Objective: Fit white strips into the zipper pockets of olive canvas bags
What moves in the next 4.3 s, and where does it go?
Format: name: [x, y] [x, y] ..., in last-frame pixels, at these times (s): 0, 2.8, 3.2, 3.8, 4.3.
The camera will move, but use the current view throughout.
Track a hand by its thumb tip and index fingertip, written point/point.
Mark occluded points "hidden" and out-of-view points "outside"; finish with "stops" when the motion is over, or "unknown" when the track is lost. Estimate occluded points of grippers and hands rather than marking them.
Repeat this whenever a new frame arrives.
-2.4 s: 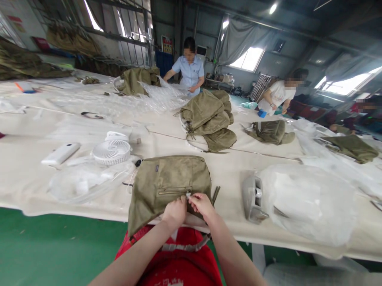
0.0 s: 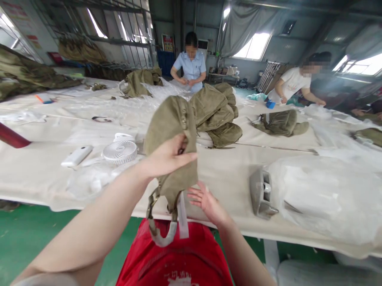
olive canvas bag: [172, 147] [183, 168] [183, 174] [185, 174] [177, 175]
long white strip: [182, 214] [183, 197] stops
long white strip: hidden [215, 199] [136, 241] outside [85, 285]
left hand: [195, 154]/[193, 145] [168, 213]/[176, 212] [133, 198]/[132, 203] [104, 233]/[98, 246] [119, 245]/[116, 255]
right hand: [206, 188]/[196, 184] [217, 189]/[219, 194] [152, 218]/[153, 219] [146, 206]/[151, 208] [139, 212]/[142, 209]

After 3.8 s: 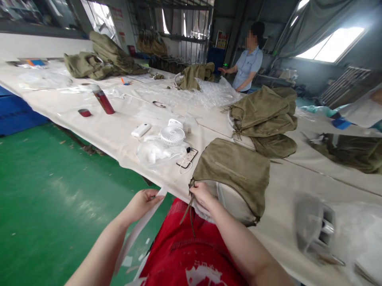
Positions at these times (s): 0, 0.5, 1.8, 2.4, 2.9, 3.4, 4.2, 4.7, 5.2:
long white strip: [138, 228] [148, 231] [163, 225] [171, 203] [177, 208] [182, 208] [187, 205] [187, 207] [177, 198]
left hand: [165, 198]/[158, 205] [172, 212]/[167, 219] [187, 194]/[177, 201] [195, 180]/[189, 185] [196, 177]/[190, 182] [195, 178]/[189, 183] [198, 177]/[192, 182] [202, 175]/[194, 182] [194, 176]/[193, 179]
right hand: [189, 189]/[192, 192] [191, 193]/[191, 191] [191, 185]/[192, 191] [199, 179]/[199, 186] [199, 179]/[198, 186] [194, 181]/[195, 184] [199, 178]/[201, 181] [197, 178]/[199, 182] [196, 179]/[197, 183]

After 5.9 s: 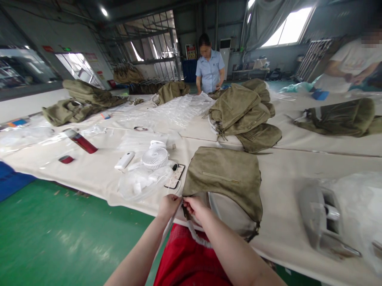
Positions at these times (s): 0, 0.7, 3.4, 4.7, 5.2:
olive canvas bag: [225, 177] [224, 176] [217, 179] stops
long white strip: [166, 232] [166, 237] [175, 245] [169, 249] [159, 256]
left hand: [181, 197]/[180, 202] [185, 210]/[183, 209] [185, 205]/[184, 215] [182, 209]/[181, 219] [182, 220]/[182, 222]

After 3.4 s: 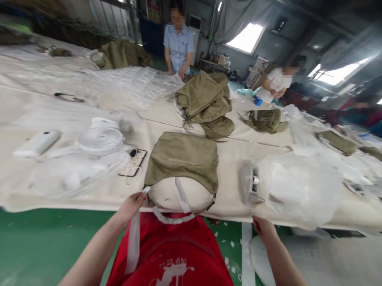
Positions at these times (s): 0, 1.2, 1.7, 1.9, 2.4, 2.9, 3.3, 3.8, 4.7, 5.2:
olive canvas bag: [183, 161] [183, 161] [183, 161] [183, 161] [183, 161] [183, 161] [183, 161] [183, 161] [183, 165] [185, 176]
long white strip: [134, 234] [127, 241] [112, 253] [111, 254] [129, 252] [132, 250] [110, 257] [130, 244] [123, 252] hidden
small white paper piece: hidden hidden hidden hidden hidden hidden hidden hidden [136, 197] [174, 195]
left hand: [146, 193]/[143, 204] [142, 198]/[141, 208] [142, 208]/[141, 211] [140, 208]/[140, 210] [140, 211]/[140, 214] [138, 211]/[141, 215] [140, 211]/[137, 213] unknown
right hand: [251, 214]/[254, 218] [143, 204]/[144, 209] [142, 210]/[141, 213] [139, 211]/[145, 212] [151, 192]/[148, 206] [144, 205]/[146, 211] [142, 206]/[141, 213] [141, 208]/[144, 212] [205, 192]/[199, 186] [198, 205]/[198, 207]

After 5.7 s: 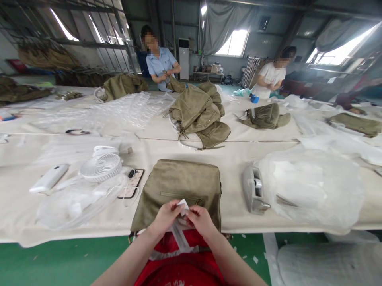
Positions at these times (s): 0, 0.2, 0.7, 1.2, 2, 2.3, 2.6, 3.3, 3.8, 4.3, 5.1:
small white paper piece: [183, 207] [160, 194] [153, 213] [180, 201] [190, 201] [190, 202] [191, 199] stops
left hand: [183, 203]/[183, 205] [162, 195]/[161, 195] [151, 210]/[150, 210] [182, 201]/[181, 200] [188, 203]/[190, 201] [190, 204]/[191, 203] [190, 202]/[192, 203] [190, 201]/[192, 203] [190, 203]/[193, 202] [189, 201]/[191, 202] [187, 210]/[192, 201]
right hand: [187, 210]/[187, 217] [198, 207]/[201, 212] [200, 200]/[201, 199] [195, 202]/[194, 203] [196, 200]/[194, 202] [195, 200]/[193, 204] [197, 201]/[193, 204] [197, 201]/[195, 207] [196, 196]/[194, 201] [193, 201]/[193, 206] [194, 199]/[195, 206]

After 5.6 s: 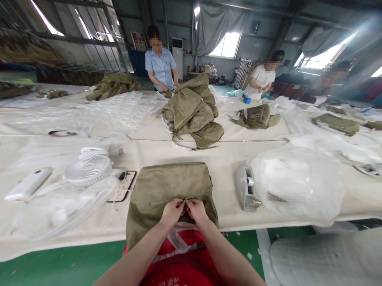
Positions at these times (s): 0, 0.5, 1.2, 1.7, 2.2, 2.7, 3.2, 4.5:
left hand: [184, 202]/[187, 204] [189, 201]/[186, 204] [189, 200]/[186, 204] [184, 203]/[185, 205] [181, 206]/[183, 200] [184, 205]/[188, 206] [182, 206]/[185, 205] [181, 209]/[185, 204]
right hand: [185, 199]/[187, 210] [261, 196]/[259, 197] [261, 203]/[261, 204] [248, 214]/[251, 219] [187, 203]/[188, 209] [185, 207]/[186, 211] [185, 206]/[188, 209] [185, 205]/[189, 209]

